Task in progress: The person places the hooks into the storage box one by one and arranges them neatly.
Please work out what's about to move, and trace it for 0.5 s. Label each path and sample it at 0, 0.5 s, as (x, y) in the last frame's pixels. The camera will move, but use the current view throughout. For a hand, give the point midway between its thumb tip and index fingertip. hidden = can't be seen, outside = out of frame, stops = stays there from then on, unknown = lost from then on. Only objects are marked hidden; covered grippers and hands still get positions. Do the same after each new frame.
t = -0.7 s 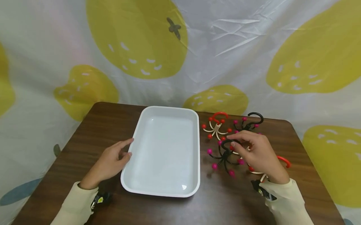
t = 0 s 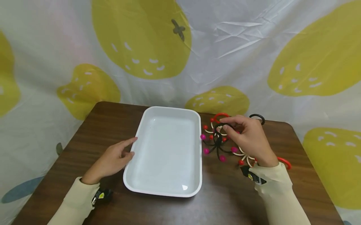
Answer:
black hook with pink ball tips: (219, 141) (204, 133)
right hand: (222, 124) (207, 116)

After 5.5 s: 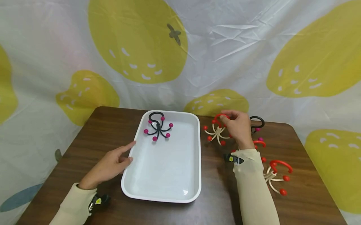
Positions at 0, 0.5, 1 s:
cream and red six-arm hook: (218, 130) (216, 125) (209, 124)
right hand: (220, 114) (219, 109) (212, 107)

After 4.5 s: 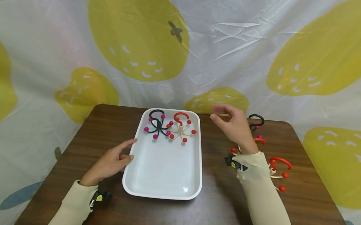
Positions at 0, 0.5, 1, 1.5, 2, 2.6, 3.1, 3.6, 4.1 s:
cream and red six-arm hook: (248, 152) (248, 152) (248, 152) (248, 152) (248, 152) (248, 150) (243, 146) (232, 141) (218, 138)
right hand: (212, 112) (229, 117) (243, 123) (251, 132) (251, 138) (252, 134) (247, 129) (238, 123) (225, 119)

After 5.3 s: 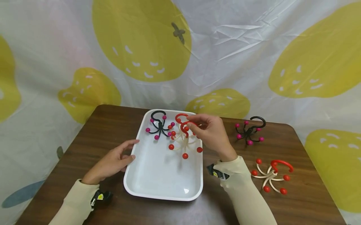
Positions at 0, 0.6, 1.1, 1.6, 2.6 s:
cream and red six-arm hook: (186, 141) (169, 141) (159, 143) (155, 145) (154, 145)
right hand: (189, 121) (171, 122) (162, 124) (157, 128) (162, 128)

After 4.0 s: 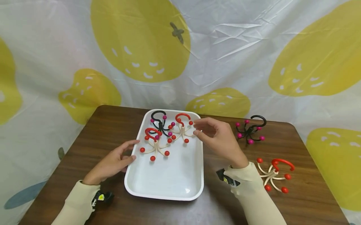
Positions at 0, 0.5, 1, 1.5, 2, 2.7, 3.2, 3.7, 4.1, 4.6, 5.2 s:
cream and red six-arm hook: (272, 174) (272, 174) (272, 174) (272, 174) (272, 174) (269, 170) (263, 166) (250, 158) (242, 154) (229, 149) (211, 147)
right hand: (195, 127) (219, 131) (248, 140) (271, 145) (272, 156) (272, 152) (268, 147) (256, 140) (247, 134) (232, 129) (214, 127)

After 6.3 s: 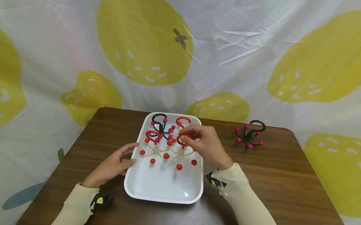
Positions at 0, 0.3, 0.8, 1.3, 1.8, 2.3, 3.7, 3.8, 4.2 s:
right hand: (182, 135) (181, 136) (181, 139) (181, 140) (184, 136) (194, 130) (250, 114) (255, 113) (259, 118)

